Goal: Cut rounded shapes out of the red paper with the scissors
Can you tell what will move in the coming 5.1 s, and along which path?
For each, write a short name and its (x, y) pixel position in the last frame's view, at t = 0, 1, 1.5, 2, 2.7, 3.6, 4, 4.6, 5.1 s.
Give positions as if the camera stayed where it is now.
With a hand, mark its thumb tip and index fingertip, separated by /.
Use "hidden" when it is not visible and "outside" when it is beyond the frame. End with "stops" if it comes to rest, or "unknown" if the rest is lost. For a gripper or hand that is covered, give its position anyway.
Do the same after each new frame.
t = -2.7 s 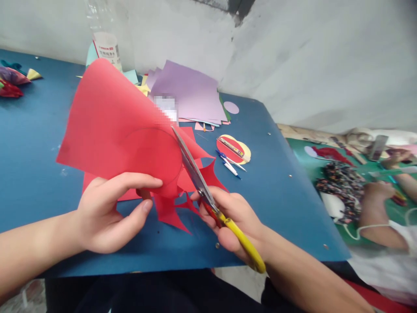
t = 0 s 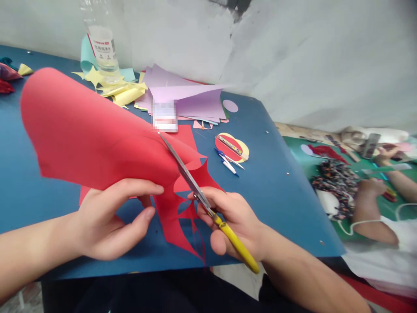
red paper sheet with cutouts: (109, 143) (108, 149) (95, 159) (103, 152) (113, 143) (119, 138) (123, 142) (124, 145) (127, 144)
scissors with yellow and red handles: (208, 207) (206, 207) (197, 210) (200, 206) (206, 206) (210, 207) (211, 208) (211, 210) (209, 206)
left hand: (141, 209)/(160, 191) (144, 206)/(158, 194) (147, 209)/(161, 200) (149, 211)/(167, 209) (147, 201)/(162, 187) (148, 210)/(163, 179) (148, 209)/(164, 182) (149, 206)/(165, 188) (150, 210)/(168, 187)
right hand: (214, 259)/(187, 201) (206, 257)/(187, 203) (190, 255)/(191, 215) (199, 249)/(184, 203) (207, 245)/(186, 203) (217, 248)/(185, 204) (221, 244)/(185, 209) (227, 249)/(183, 207) (218, 247)/(183, 206)

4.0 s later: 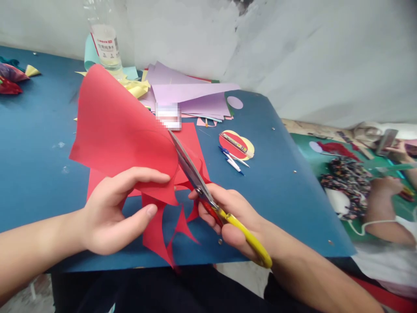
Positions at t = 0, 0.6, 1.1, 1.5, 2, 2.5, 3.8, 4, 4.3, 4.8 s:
red paper sheet with cutouts: (127, 139) (128, 142) (132, 141) (135, 144) (137, 144) (133, 142) (132, 147) (132, 146) (129, 146) (131, 142)
left hand: (152, 205)/(168, 179) (154, 203)/(170, 185) (155, 207)/(172, 184) (155, 206)/(172, 184) (155, 214)/(176, 184) (157, 211)/(176, 186) (151, 208)/(170, 192) (147, 208)/(167, 193) (148, 210)/(172, 189) (147, 185)/(157, 179)
right hand: (226, 240)/(189, 206) (232, 245)/(187, 204) (223, 243)/(187, 203) (203, 233)/(187, 204) (210, 238)/(186, 202) (230, 243)/(186, 202) (227, 249)/(190, 205) (225, 249)/(191, 207) stops

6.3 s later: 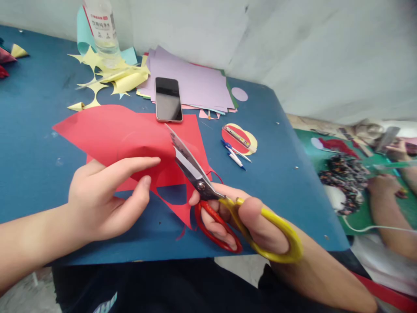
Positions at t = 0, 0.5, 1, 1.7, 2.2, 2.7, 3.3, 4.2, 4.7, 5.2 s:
red paper sheet with cutouts: (130, 142) (125, 135) (130, 134) (137, 130) (140, 130) (140, 131) (145, 133) (145, 123) (146, 123) (149, 131)
scissors with yellow and red handles: (215, 197) (217, 196) (220, 204) (216, 203) (215, 205) (215, 204) (214, 204) (215, 204) (214, 203) (211, 207)
left hand: (143, 179)/(155, 165) (148, 178)/(158, 174) (141, 171)/(138, 199) (147, 178)/(144, 180) (142, 176)/(146, 177) (146, 177)/(158, 162) (145, 178)/(157, 164) (139, 172)/(145, 166) (138, 175)/(145, 173) (148, 181)/(150, 175)
right hand: (248, 202)/(191, 207) (252, 216)/(191, 204) (253, 244)/(194, 212) (233, 240)/(197, 208) (232, 245)/(195, 211) (231, 248)/(201, 214) (230, 254)/(202, 212) (230, 251)/(194, 204) (214, 249)/(191, 196) (203, 240)/(189, 197)

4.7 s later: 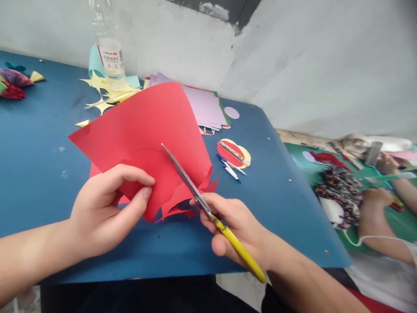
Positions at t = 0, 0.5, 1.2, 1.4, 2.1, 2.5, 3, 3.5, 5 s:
red paper sheet with cutouts: (150, 142) (152, 148) (152, 151) (153, 150) (150, 148) (150, 147) (149, 148) (144, 147) (140, 144)
scissors with yellow and red handles: (211, 216) (209, 219) (208, 218) (207, 219) (199, 221) stops
left hand: (142, 188)/(148, 186) (150, 193)/(153, 188) (150, 192)/(154, 195) (150, 193)/(153, 196) (157, 204)/(161, 208) (156, 204)/(160, 208) (157, 204)/(161, 208) stops
right hand: (212, 260)/(190, 209) (201, 252)/(188, 209) (206, 253)/(188, 209) (206, 253)/(188, 210) (190, 253)/(189, 219) (193, 255)/(190, 221) (193, 254)/(187, 218) (181, 248)/(192, 225) (186, 248)/(197, 226)

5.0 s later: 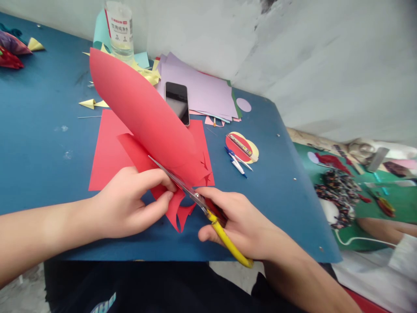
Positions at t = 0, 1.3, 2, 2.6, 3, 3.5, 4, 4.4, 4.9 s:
red paper sheet with cutouts: (149, 126) (150, 123) (148, 117) (146, 110) (148, 110) (156, 111) (159, 123) (162, 133) (150, 136)
scissors with yellow and red handles: (203, 208) (202, 206) (202, 205) (202, 205) (202, 205) (202, 206) (207, 210) (219, 207) (225, 207)
right hand: (194, 236)/(201, 215) (185, 227)/(197, 209) (186, 225)/(193, 205) (186, 225)/(191, 203) (186, 225)/(191, 202) (186, 225)/(193, 205) (192, 234)/(197, 209) (218, 239)/(196, 202) (229, 237)/(204, 207)

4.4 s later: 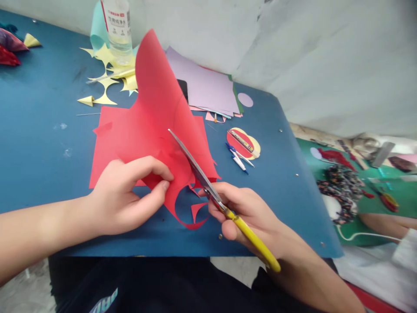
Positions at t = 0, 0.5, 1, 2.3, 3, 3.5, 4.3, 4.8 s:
red paper sheet with cutouts: (162, 129) (149, 132) (145, 128) (152, 120) (151, 120) (149, 121) (148, 115) (152, 118)
scissors with yellow and red handles: (220, 203) (226, 203) (227, 204) stops
left hand: (161, 180)/(167, 182) (158, 181)/(164, 185) (150, 178)/(160, 180) (139, 173)/(151, 173) (141, 173)/(152, 177) (144, 173)/(155, 178) (138, 172)/(150, 173) (139, 173)/(154, 173)
right hand: (219, 235)/(197, 199) (230, 233)/(205, 203) (234, 234)/(203, 203) (242, 237)/(204, 205) (239, 238)/(206, 207) (242, 239)/(204, 206) (243, 242)/(204, 204) (242, 243)/(204, 204)

